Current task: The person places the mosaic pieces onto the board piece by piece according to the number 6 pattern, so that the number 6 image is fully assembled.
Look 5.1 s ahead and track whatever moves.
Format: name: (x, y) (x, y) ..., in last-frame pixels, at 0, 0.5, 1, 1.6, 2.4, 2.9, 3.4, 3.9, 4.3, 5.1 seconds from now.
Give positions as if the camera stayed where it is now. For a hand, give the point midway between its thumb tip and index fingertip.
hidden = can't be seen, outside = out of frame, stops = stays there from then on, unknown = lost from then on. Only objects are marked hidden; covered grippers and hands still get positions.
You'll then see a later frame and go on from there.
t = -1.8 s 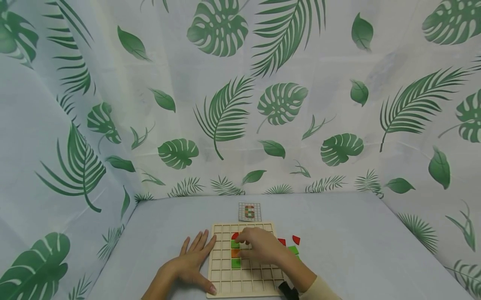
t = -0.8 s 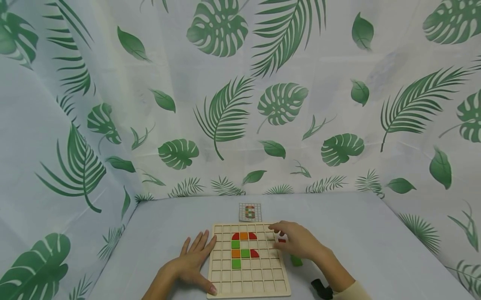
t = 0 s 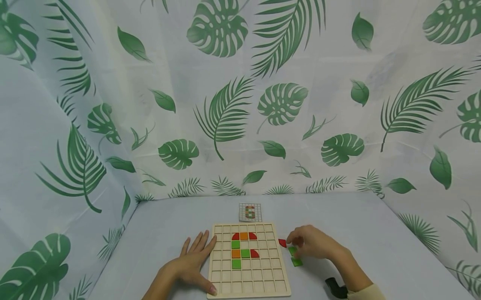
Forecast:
green square mosaic tile: (297, 262) (295, 260) (296, 261) (286, 252) (265, 252) (260, 258) (257, 263) stops
right hand: (297, 250) (300, 260) (302, 262) (292, 254) (272, 252) (265, 260) (263, 264) (261, 265) (261, 265) (264, 256)

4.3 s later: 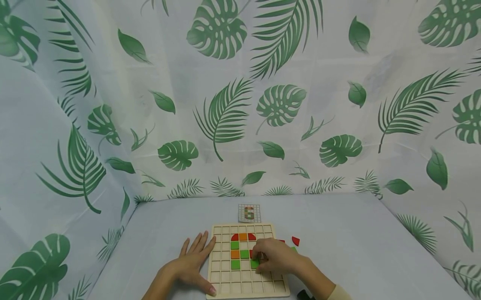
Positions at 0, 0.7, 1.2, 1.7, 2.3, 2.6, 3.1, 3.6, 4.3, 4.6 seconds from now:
red quarter-circle mosaic tile: (283, 241) (283, 241) (283, 241) (283, 241) (283, 241) (281, 243) (281, 243) (281, 243) (267, 243) (258, 248)
right hand: (260, 265) (262, 256) (277, 237) (284, 234) (286, 238) (286, 243) (287, 245) (287, 245) (273, 241) (263, 247)

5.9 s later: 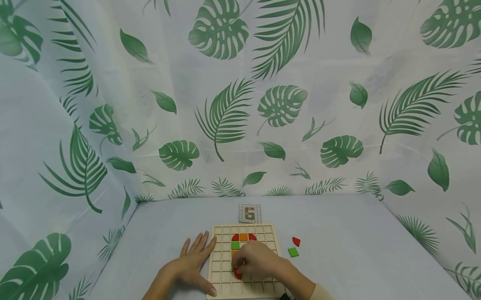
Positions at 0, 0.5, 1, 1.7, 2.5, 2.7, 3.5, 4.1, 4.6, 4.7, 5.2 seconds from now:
right hand: (243, 270) (242, 274) (243, 277) (245, 277) (251, 265) (254, 258) (275, 237) (287, 233) (294, 233) (295, 233) (301, 239)

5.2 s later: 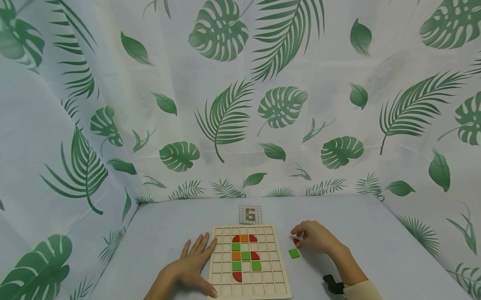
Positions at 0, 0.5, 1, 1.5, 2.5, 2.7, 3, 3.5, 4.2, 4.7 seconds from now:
red quarter-circle mosaic tile: (297, 242) (297, 241) (297, 241) (294, 234) (289, 228) (287, 229) (283, 233) (270, 244) (285, 242) (288, 243)
right hand: (302, 240) (302, 243) (304, 244) (303, 236) (294, 230) (292, 231) (287, 235) (276, 244) (291, 241) (301, 257)

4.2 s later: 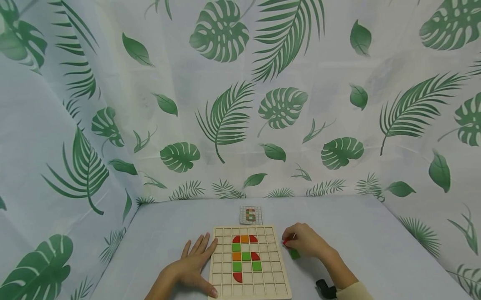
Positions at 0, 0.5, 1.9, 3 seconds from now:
green square mosaic tile: (294, 254) (293, 256) (246, 276) (248, 277)
right hand: (291, 242) (301, 258) (251, 278) (296, 246)

